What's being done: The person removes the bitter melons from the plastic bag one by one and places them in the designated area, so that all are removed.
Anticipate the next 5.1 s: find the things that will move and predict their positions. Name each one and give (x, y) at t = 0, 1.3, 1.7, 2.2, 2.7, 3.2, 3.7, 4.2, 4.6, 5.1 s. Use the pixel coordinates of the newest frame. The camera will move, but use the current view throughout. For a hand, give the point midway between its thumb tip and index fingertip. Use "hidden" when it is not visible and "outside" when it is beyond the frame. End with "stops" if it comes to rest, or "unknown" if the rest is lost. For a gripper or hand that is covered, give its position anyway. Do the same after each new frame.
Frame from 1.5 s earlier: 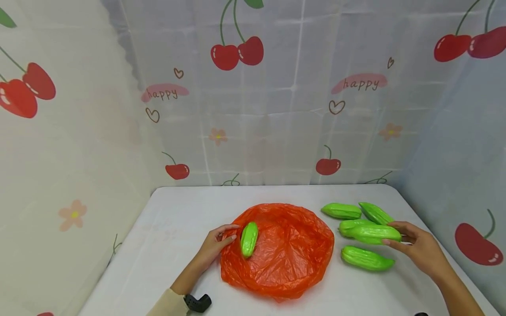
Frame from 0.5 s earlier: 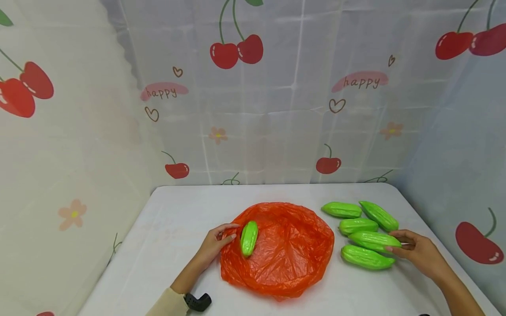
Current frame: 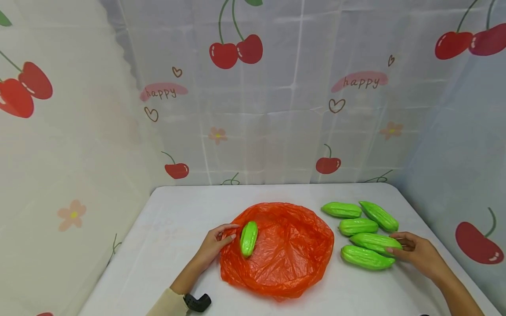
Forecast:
right hand: (391, 242) (397, 233) (389, 229) (369, 227) (347, 224) (325, 224) (297, 232) (275, 235) (262, 235) (254, 234)

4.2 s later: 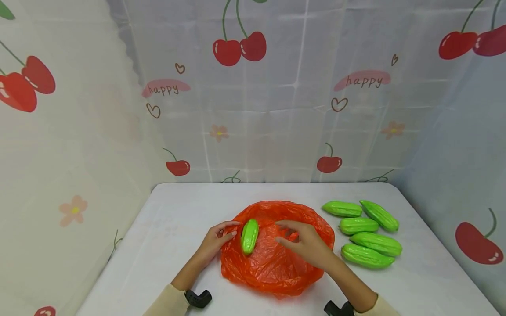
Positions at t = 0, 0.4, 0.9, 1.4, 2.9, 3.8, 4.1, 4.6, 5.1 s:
green bitter melon: (250, 237) (250, 237) (250, 237) (250, 237) (253, 237) (260, 236) (264, 233) (270, 232) (278, 233)
right hand: (276, 233) (263, 233) (255, 231) (249, 232) (250, 234) (258, 232) (262, 231) (273, 228) (280, 230)

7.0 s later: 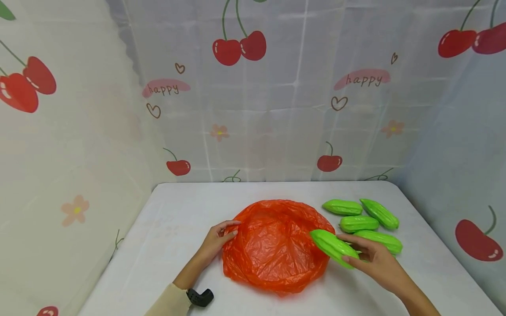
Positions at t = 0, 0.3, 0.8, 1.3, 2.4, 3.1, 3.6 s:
green bitter melon: (335, 248) (344, 253) (353, 263) (358, 269) (363, 279) stops
right hand: (341, 246) (349, 251) (360, 262) (365, 268) (371, 276) (371, 279) (373, 271)

